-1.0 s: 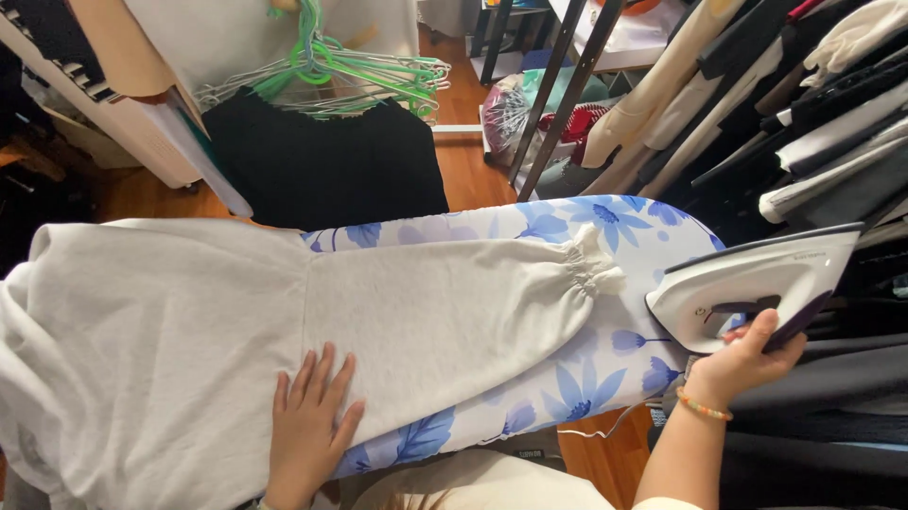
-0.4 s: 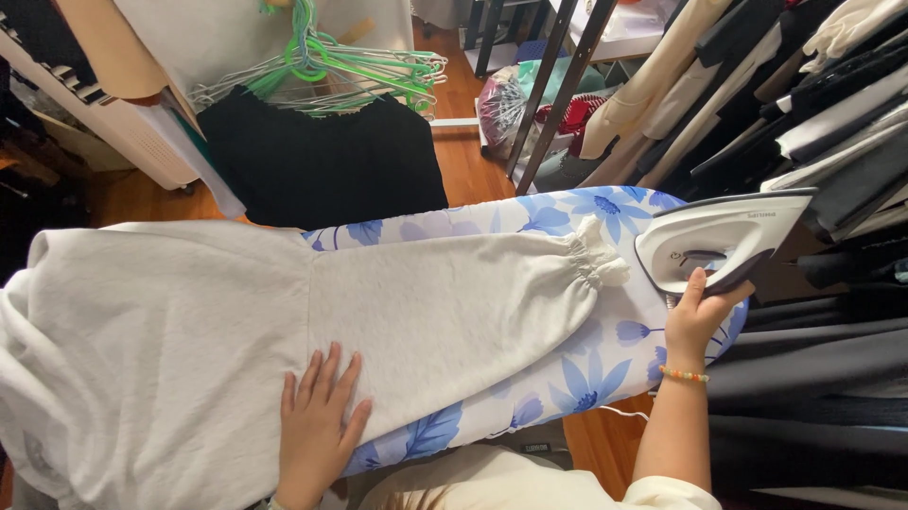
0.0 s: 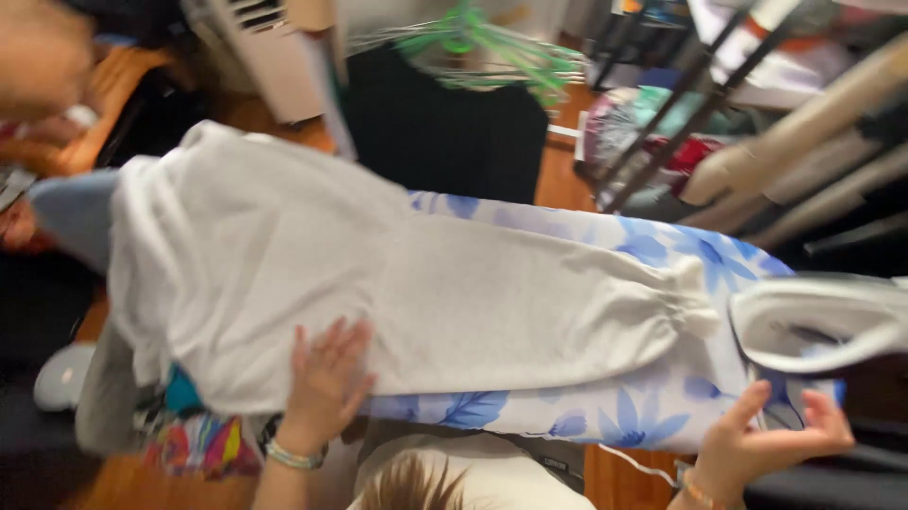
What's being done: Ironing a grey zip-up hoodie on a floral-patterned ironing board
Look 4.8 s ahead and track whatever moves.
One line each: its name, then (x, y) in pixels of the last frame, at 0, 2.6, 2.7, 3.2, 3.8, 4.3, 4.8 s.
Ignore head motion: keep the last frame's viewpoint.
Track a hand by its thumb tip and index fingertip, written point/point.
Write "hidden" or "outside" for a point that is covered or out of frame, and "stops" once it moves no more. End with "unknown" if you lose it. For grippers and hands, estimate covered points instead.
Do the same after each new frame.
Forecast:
grey zip-up hoodie: (326, 276) hidden hidden hidden (482, 287) (473, 281) (479, 302)

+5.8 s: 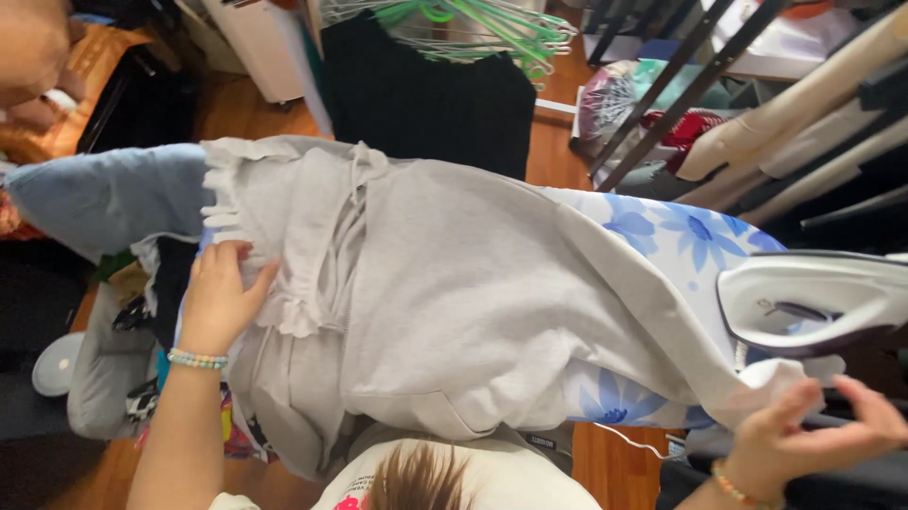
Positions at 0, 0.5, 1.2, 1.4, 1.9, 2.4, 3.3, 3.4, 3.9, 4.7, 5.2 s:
grey zip-up hoodie: (426, 297) (442, 290) (435, 287) (432, 279) (446, 293) (439, 291) (431, 293) (424, 289) (426, 308) stops
left hand: (276, 266)/(255, 253) (301, 276)/(288, 273) (216, 67)/(240, 75) (238, 45)/(254, 40) (345, 176)/(300, 138) (281, 251)/(252, 243) (297, 228)/(278, 216) (326, 288)/(318, 285) (364, 389)/(353, 399) (374, 432)/(377, 412) (265, 390)/(309, 357)
right hand: (809, 372)/(838, 376) (598, 315)/(628, 288) (660, 319)/(666, 294) (694, 276)/(692, 258) (595, 217)/(605, 193) (560, 201)/(577, 203) (574, 207)/(581, 183) (568, 242)/(580, 227) (555, 380)/(570, 373) (533, 439)/(544, 433) (512, 420)/(525, 395)

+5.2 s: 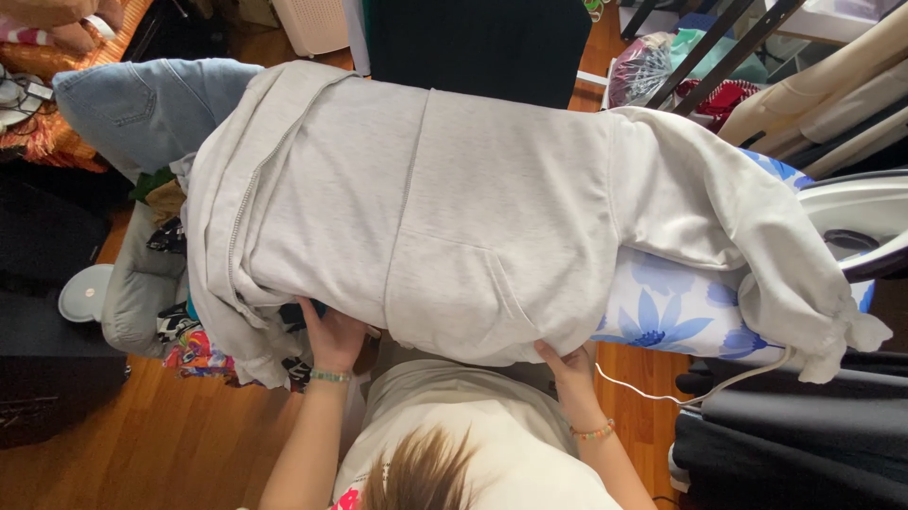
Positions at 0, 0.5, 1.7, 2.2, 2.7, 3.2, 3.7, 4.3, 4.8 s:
grey zip-up hoodie: (461, 227) (463, 234) (473, 211) (460, 223) (452, 224) (470, 178) (464, 196) (464, 206) (473, 215)
left hand: (301, 287)/(341, 269) (284, 328)/(307, 309) (392, 336)/(406, 321) (411, 361)/(417, 347) (409, 406)/(402, 393) (427, 244)/(433, 253) (503, 213)/(507, 216) (537, 197)/(554, 184) (604, 152)/(593, 146)
right hand: (539, 338)/(551, 321) (542, 367)/(543, 373) (501, 471)/(510, 439) unknown

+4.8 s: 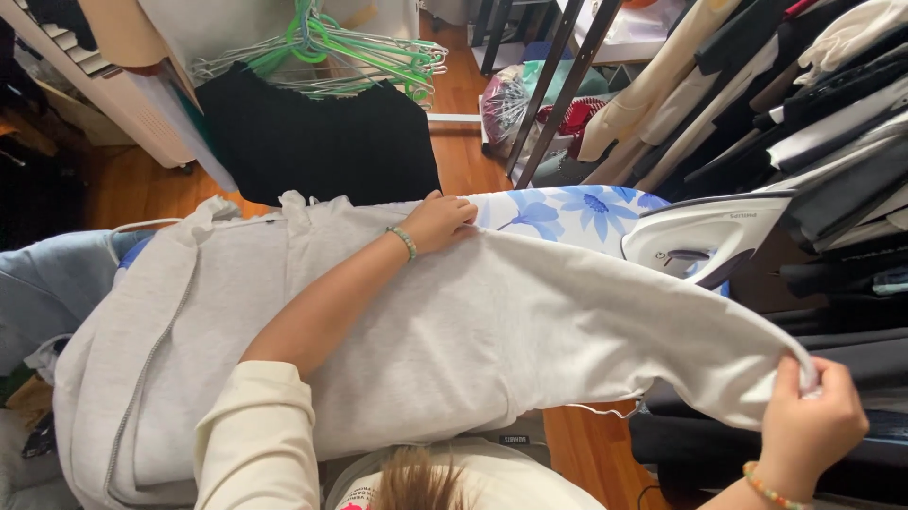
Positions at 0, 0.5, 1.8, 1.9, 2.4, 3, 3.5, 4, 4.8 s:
grey zip-up hoodie: (369, 333) (366, 332) (367, 328) (366, 328) (354, 337) stops
white and purple steam iron: (702, 241) (702, 241) (641, 78) (549, 133) (398, 298) (369, 270) (357, 277) (350, 284) (361, 289)
left hand: (478, 229)/(466, 226) (432, 223)/(433, 196) (297, 348)/(282, 356) (294, 347)/(280, 356) (289, 348)/(279, 355) stops
right hand: (796, 357)/(805, 369) (708, 350)/(746, 346) (588, 146)/(620, 117) (542, 177)/(571, 145) (379, 293)/(399, 272) (347, 266)/(363, 238) (333, 277)/(350, 245) (325, 290)/(345, 253) (337, 294)/(359, 268)

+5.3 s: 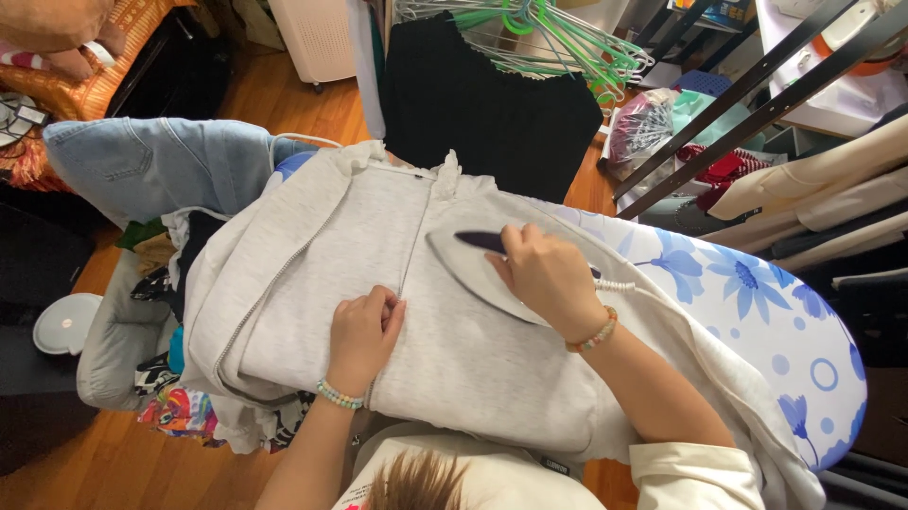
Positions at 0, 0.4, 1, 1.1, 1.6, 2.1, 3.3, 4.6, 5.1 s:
white and purple steam iron: (499, 272) (523, 267) (525, 300) (530, 306) (534, 289) (584, 297) (631, 323) (550, 333) (514, 329)
right hand: (495, 259)/(525, 252) (519, 251)/(544, 246) (551, 296)/(528, 264) (560, 307)/(527, 275) (552, 281)/(535, 243) (605, 288)/(604, 253) (650, 315)/(643, 275) (547, 333)/(588, 321) (513, 333)/(551, 314)

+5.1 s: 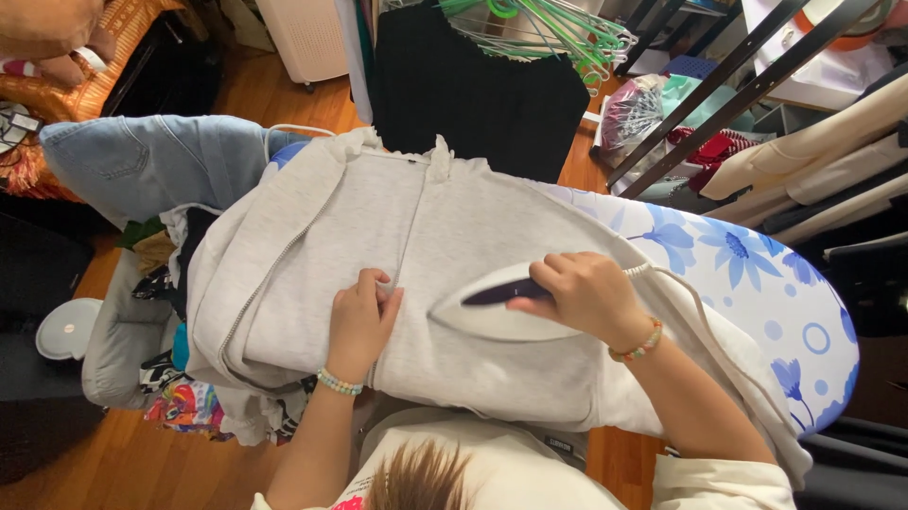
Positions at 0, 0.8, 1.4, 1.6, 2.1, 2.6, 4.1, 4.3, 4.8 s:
grey zip-up hoodie: (426, 290) (432, 298) (431, 307) (433, 309) (437, 302) (433, 290) (442, 293) stops
white and purple steam iron: (511, 303) (466, 304) (470, 287) (475, 282) (501, 240) (500, 336) (535, 324) (530, 351) (547, 278)
left hand: (400, 293)/(388, 290) (388, 336)/(379, 342) (380, 341)/(371, 334) (378, 346)/(370, 337) (378, 348)/(371, 338) (378, 347)/(373, 341) stops
right hand: (509, 306)/(546, 287) (466, 306)/(501, 284) (469, 279)/(506, 262) (469, 277)/(508, 261) (493, 223)/(533, 219) (505, 338)/(540, 322) (541, 326)/(578, 312) (538, 359)/(575, 343) (548, 267)/(589, 259)

